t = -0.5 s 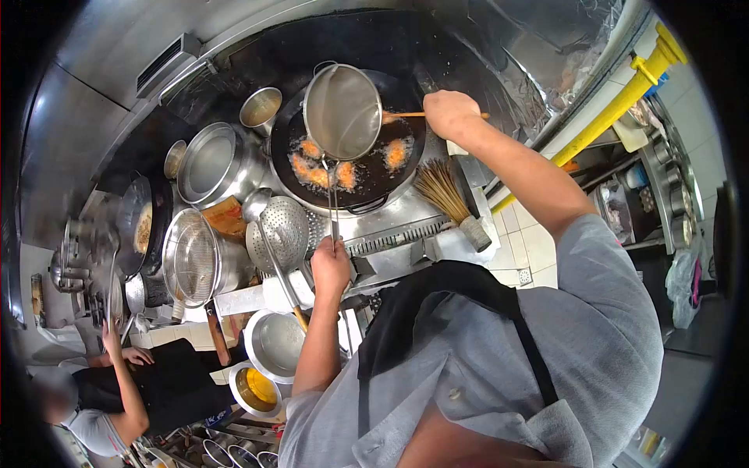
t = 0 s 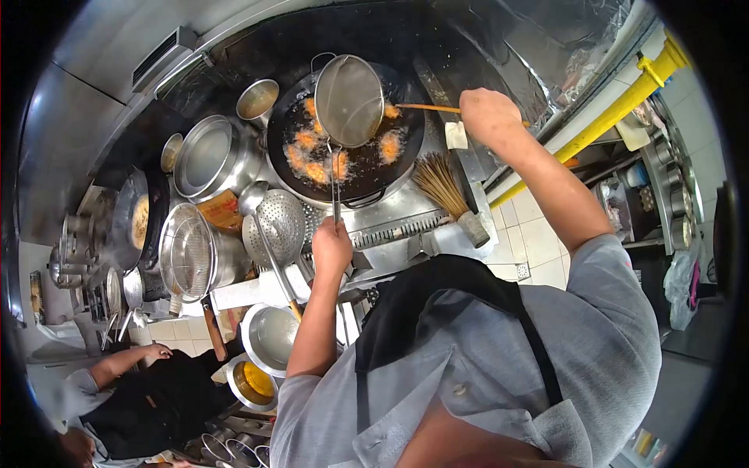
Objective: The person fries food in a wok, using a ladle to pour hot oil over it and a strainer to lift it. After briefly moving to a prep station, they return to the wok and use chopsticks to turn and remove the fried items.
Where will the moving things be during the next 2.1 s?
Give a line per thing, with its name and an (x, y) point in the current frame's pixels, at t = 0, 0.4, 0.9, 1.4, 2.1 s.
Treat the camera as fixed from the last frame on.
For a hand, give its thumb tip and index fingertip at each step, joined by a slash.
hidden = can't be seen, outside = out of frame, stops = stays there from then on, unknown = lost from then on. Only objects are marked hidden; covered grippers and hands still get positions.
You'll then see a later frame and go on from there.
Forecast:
round fine-mesh strainer: (349, 102) (353, 131) (351, 139) (351, 139) (366, 133)
long wooden chopsticks: (451, 110) (468, 130) (470, 140) (465, 140) (419, 135)
left hand: (343, 221)/(339, 226) (337, 250)/(336, 257) (338, 258)/(340, 271) stops
right hand: (472, 108)/(472, 109) (498, 127)/(496, 126) (495, 135)/(492, 135) (489, 137)/(487, 136) (432, 118)/(432, 119)

